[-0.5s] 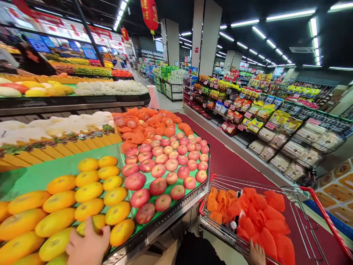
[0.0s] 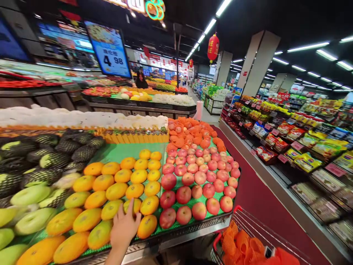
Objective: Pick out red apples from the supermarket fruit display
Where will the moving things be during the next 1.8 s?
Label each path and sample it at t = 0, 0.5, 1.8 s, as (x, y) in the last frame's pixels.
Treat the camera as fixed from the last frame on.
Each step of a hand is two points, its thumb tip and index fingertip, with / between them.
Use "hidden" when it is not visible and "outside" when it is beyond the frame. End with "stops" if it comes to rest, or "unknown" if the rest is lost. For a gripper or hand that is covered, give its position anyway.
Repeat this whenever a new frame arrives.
left hand: (138, 207)/(131, 199) (137, 207)/(132, 198) (172, 188)/(168, 174)

